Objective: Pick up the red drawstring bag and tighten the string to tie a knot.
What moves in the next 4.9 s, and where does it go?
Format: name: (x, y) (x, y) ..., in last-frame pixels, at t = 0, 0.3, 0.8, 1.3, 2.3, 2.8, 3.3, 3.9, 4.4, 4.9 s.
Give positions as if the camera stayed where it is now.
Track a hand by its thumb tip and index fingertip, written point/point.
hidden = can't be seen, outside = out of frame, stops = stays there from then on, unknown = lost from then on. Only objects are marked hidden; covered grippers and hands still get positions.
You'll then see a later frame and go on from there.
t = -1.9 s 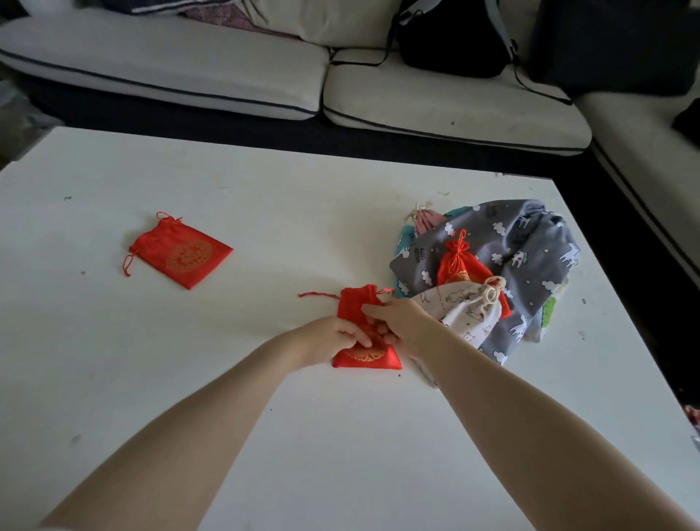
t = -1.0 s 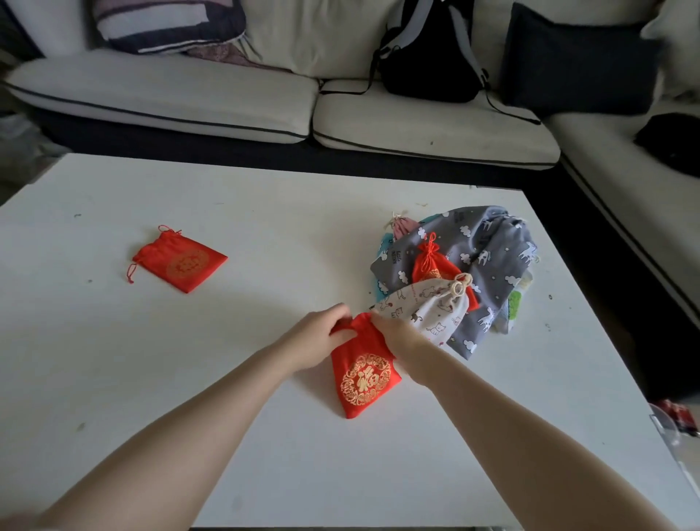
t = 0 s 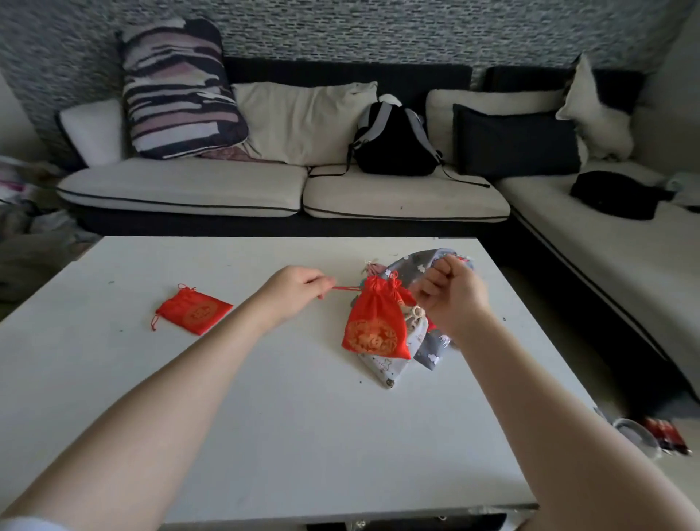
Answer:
red drawstring bag with gold emblem: (377, 323) (375, 328) (359, 363) (386, 357) (367, 352) (366, 351) (355, 357) (356, 361) (352, 367) (345, 379)
left hand: (339, 278)/(326, 299) (345, 279)/(332, 301) (362, 265)/(370, 284) (384, 302)/(391, 312) (369, 303)/(364, 321) (357, 309)/(366, 311) (348, 312)/(355, 312) (357, 306)/(366, 304) (358, 315)/(369, 310) (335, 321)/(347, 331)
right hand: (435, 260)/(444, 274) (425, 270)/(419, 287) (367, 304)/(362, 315) (388, 284)/(378, 295) (380, 306)/(368, 301) (364, 317)/(360, 321) (357, 328)/(352, 331) (364, 319)/(351, 316) (368, 321)/(364, 320) (385, 327)/(384, 344)

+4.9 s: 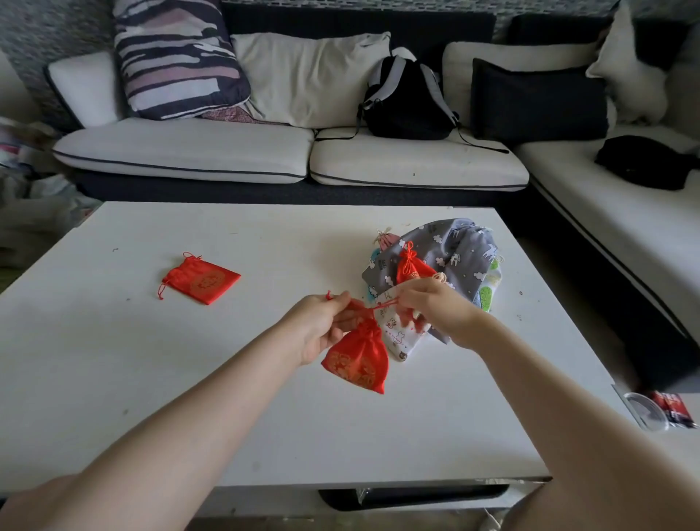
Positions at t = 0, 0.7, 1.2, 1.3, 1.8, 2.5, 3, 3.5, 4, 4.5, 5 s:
red drawstring bag with gold emblem: (360, 354) (392, 347) (375, 361) (372, 367) (381, 349) (376, 364) (377, 362) (368, 359) (362, 353) (372, 351) (354, 358)
left hand: (349, 294)/(363, 305) (357, 308)/(356, 322) (367, 303)/(375, 321) (368, 300)/(375, 314) (386, 300)/(392, 318) (381, 317)/(380, 335) (375, 311)/(376, 329) (371, 314)/(372, 330) (366, 307)/(371, 324) (371, 325)/(377, 335) (354, 332)/(354, 338)
right hand: (402, 301)/(401, 318) (391, 291)/(388, 296) (367, 311)/(381, 335) (374, 304)/(377, 330) (371, 291)/(371, 313) (378, 298)/(378, 290) (376, 309)/(376, 303) (373, 322)/(371, 311) (371, 317)/(370, 302) (381, 318)/(363, 314) (388, 334)/(380, 334)

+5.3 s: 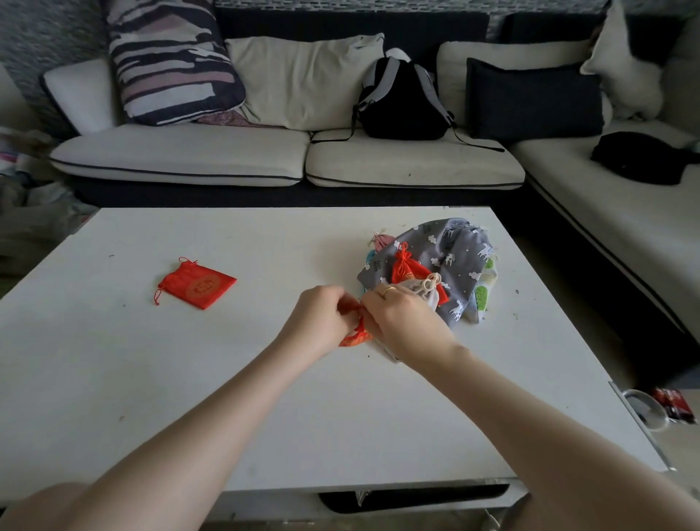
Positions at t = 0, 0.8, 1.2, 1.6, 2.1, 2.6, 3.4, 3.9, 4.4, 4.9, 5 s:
red drawstring bag with gold emblem: (355, 333) (361, 325) (366, 326) (377, 332) (375, 344) (404, 339) (417, 359) stops
red drawstring bag with gold emblem: (197, 285) (197, 285) (197, 285) (197, 285) (197, 285) (197, 285) (237, 274) (336, 345) (328, 317) (352, 299) (355, 295)
left hand: (353, 311)/(359, 314) (356, 278)/(365, 279) (365, 279)/(360, 282) (348, 286)/(348, 292) (341, 296)/(343, 303) (379, 286)/(379, 275) (249, 312)/(252, 297) (327, 369)/(343, 380) (327, 299)/(323, 282) (337, 269)/(334, 277) (336, 264)/(336, 272)
right hand: (372, 318)/(376, 320) (373, 285)/(372, 289) (371, 285)/(367, 289) (366, 297)/(364, 297) (383, 315)/(393, 302) (400, 288)/(402, 281) (308, 288)/(300, 287) (340, 330)/(354, 316) (349, 306)/(349, 298) (400, 280)/(383, 275) (403, 263)/(390, 275)

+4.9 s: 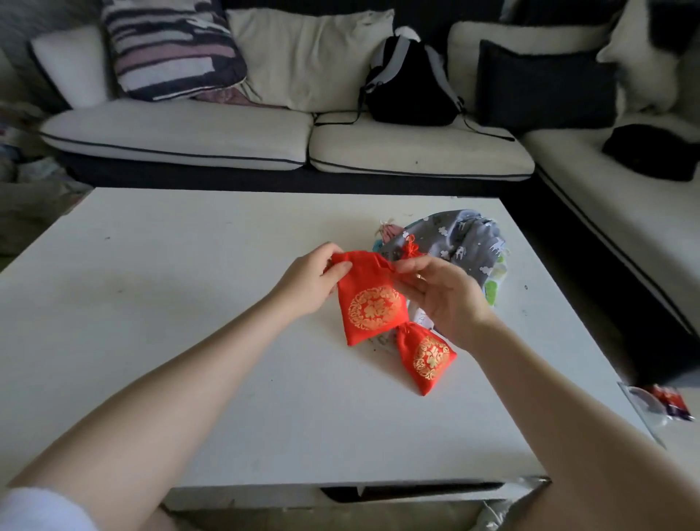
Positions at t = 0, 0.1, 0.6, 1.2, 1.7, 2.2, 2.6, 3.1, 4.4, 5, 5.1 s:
red drawstring bag with gold emblem: (370, 297) (375, 294) (400, 324) (386, 314) (388, 313) (369, 311) (389, 302) (387, 305) (393, 315) (416, 326) (419, 327)
left hand: (350, 262)/(347, 271) (349, 257)/(349, 266) (369, 270)/(375, 278) (337, 258)/(352, 259) (315, 268)/(331, 260) (338, 259)/(325, 268) (374, 263)/(362, 269) (376, 272)/(378, 296) (373, 258)/(383, 283) (410, 297)/(411, 318) (406, 296)/(408, 316)
right hand: (417, 276)/(400, 271) (421, 259)/(409, 272) (407, 271)/(417, 266) (434, 280)/(420, 268) (457, 275)/(446, 262) (393, 277)/(392, 284) (378, 293)/(382, 278) (379, 296)/(381, 288) (409, 287)/(403, 280) (395, 258)/(368, 243) (377, 257)/(360, 241)

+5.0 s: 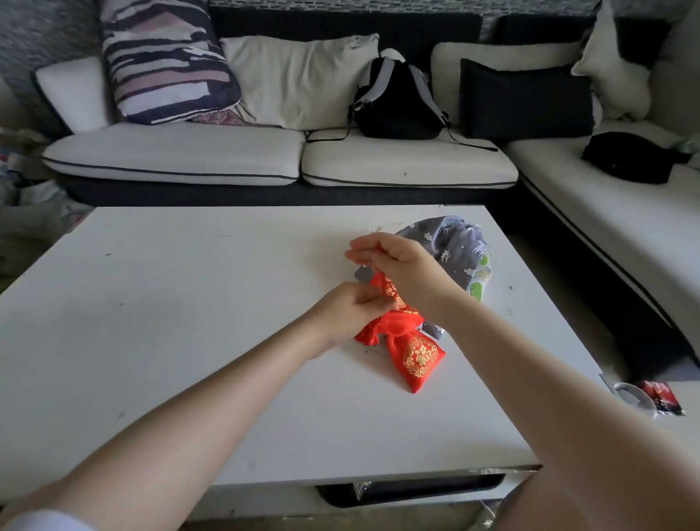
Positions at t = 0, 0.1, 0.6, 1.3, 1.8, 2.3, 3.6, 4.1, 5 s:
red drawstring bag with gold emblem: (392, 314) (394, 315) (362, 299) (362, 286) (359, 272) (358, 274) (363, 307) (360, 293) (378, 327)
left hand: (391, 294)/(393, 313) (387, 293)/(391, 312) (359, 280)/(369, 291) (360, 290)/(368, 288) (353, 271)/(362, 277) (354, 269)/(361, 268) (366, 286)/(374, 277) (326, 266)/(335, 268) (355, 288)/(346, 311)
right hand: (376, 258)/(351, 246) (359, 258)/(344, 244) (367, 300)/(360, 300) (369, 302)/(363, 300) (368, 285)/(360, 289) (361, 282)/(358, 284) (405, 276)/(407, 284) (409, 260)/(398, 258) (379, 282)/(379, 286)

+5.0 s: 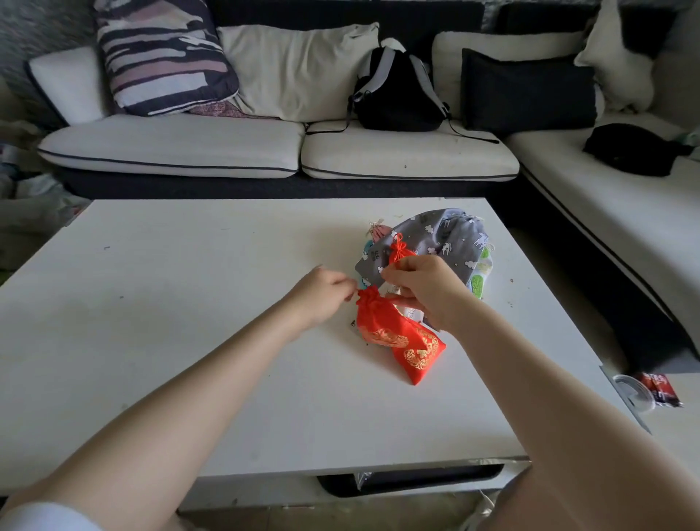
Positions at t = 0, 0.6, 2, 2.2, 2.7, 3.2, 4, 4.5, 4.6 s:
red drawstring bag with gold emblem: (380, 320) (385, 320) (383, 299) (385, 308) (387, 298) (384, 306) (372, 295) (381, 277) (379, 279)
left hand: (357, 281)/(347, 304) (377, 277)/(385, 290) (368, 274)/(371, 289) (384, 272)/(372, 293) (366, 262)/(369, 281) (368, 268)/(373, 282) (368, 288)/(369, 290) (365, 261)/(369, 258) (367, 255)/(372, 253)
right hand: (380, 275)/(381, 278) (369, 295)/(376, 310) (377, 242)/(363, 235) (372, 244)/(361, 240) (385, 258)/(381, 251) (372, 283)/(370, 272) (378, 280)/(369, 280) (378, 265)/(375, 273) (379, 264)/(373, 271)

